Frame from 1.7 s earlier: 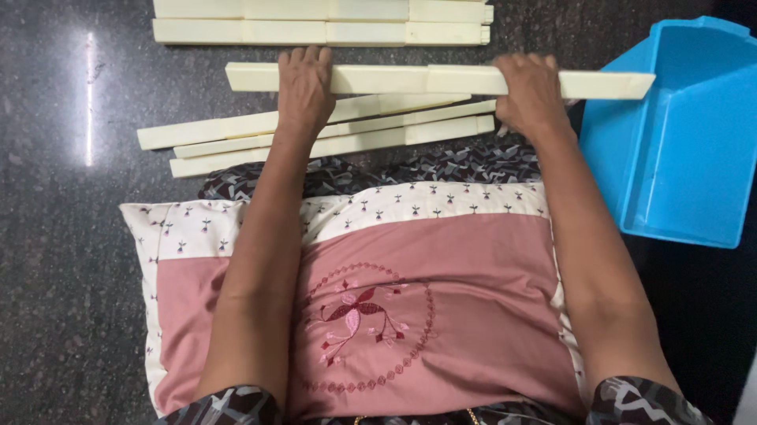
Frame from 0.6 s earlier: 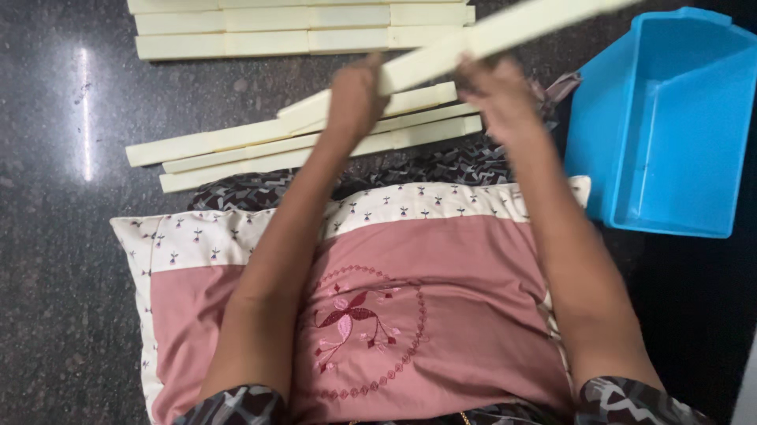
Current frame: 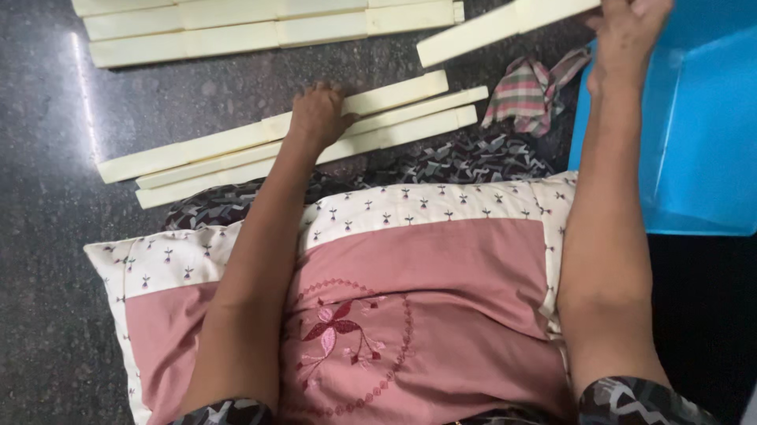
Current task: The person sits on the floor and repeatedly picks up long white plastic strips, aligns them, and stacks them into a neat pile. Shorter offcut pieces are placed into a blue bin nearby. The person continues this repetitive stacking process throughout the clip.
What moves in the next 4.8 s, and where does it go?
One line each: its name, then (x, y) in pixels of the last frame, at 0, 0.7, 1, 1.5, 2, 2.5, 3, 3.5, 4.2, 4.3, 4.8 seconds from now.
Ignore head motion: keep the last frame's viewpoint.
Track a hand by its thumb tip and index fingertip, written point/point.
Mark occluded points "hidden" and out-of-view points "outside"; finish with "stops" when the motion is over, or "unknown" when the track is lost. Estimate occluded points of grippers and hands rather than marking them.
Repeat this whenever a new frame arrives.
long white plastic strip: (597, 0) (572, 15) (562, 16) (586, 3) (578, 5) outside (443, 34) (362, 5) (229, 59) (221, 53) (192, 69)
long white plastic strip: (277, 126) (268, 110) (268, 110) (268, 110) (268, 110) (268, 110) (268, 110) (268, 110) (274, 115) (279, 118) outside
long white plastic strip: (319, 138) (312, 138) (299, 136) stops
long white plastic strip: (277, 34) (277, 34) (277, 34) (277, 34) (271, 52) (264, 55) outside (298, 25) (184, 77) (176, 76) (171, 99)
left hand: (352, 117)/(340, 94) (377, 133)/(367, 105) (356, 119)/(347, 113) (342, 72)/(341, 49) (318, 49)/(314, 25) (281, 66)/(271, 22) outside (356, 41)/outside (222, 64)/(224, 43) (213, 65)/(220, 43) (129, 57)/(171, 34)
right hand: outside (567, 3)/outside (558, 8)/outside outside outside outside (415, 75)/(417, 65) (362, 116)/(360, 84) (381, 90)/(361, 66) (388, 95)/(372, 75) (577, 67)/(597, 27)

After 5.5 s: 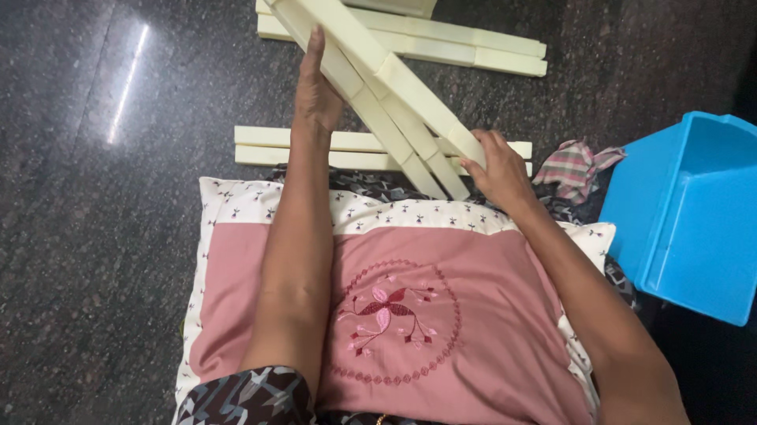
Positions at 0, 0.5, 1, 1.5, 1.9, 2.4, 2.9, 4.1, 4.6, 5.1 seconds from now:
long white plastic strip: (376, 90) (378, 63) (381, 57) (381, 65) (373, 57) (356, 55) hidden (338, 29) (356, 52) (373, 73)
long white plastic strip: (378, 61) (370, 76) (372, 79) (358, 81) (356, 72) (342, 76) hidden (352, 73) hidden hidden
long white plastic strip: (373, 143) (373, 143) (373, 143) (373, 143) (441, 119) (595, 58) (359, 34) (313, 48) (322, 62) (340, 60)
long white plastic strip: (378, 162) (378, 162) (378, 162) (378, 162) (447, 141) (576, 80) (338, 47) (302, 51) (314, 74) (330, 73)
long white plastic strip: (352, 90) (362, 98) (370, 102) (364, 105) (360, 100) (342, 92) (349, 94) (322, 65) (334, 79) (345, 93)
long white plastic strip: (402, 46) (402, 46) (402, 46) (402, 46) (402, 46) (402, 46) (402, 46) (420, 60) (400, 108) (420, 114)
long white plastic strip: (402, 26) (402, 26) (402, 26) (402, 26) (402, 26) (402, 26) (402, 26) (427, 30) (408, 79) (422, 97)
left hand: (313, 31)/(338, 20) (339, 27)/(353, 19) (332, 29)/(349, 19) (344, 34)/(345, 22) (355, 43)/(357, 28) (330, 41)/(347, 33) (313, 46)/(334, 31) (308, 31)/(325, 14) (288, 29)/(301, 8) (322, 37)/(326, 27)
right hand: (461, 160)/(474, 133) (453, 169)/(460, 134) (455, 160)/(460, 126) (485, 171)/(486, 124) (507, 167)/(515, 121) (641, 195)/(696, 154) (422, 163)/(450, 114) (473, 90)/(487, 36) (454, 171)/(472, 115) (471, 151)/(475, 121)

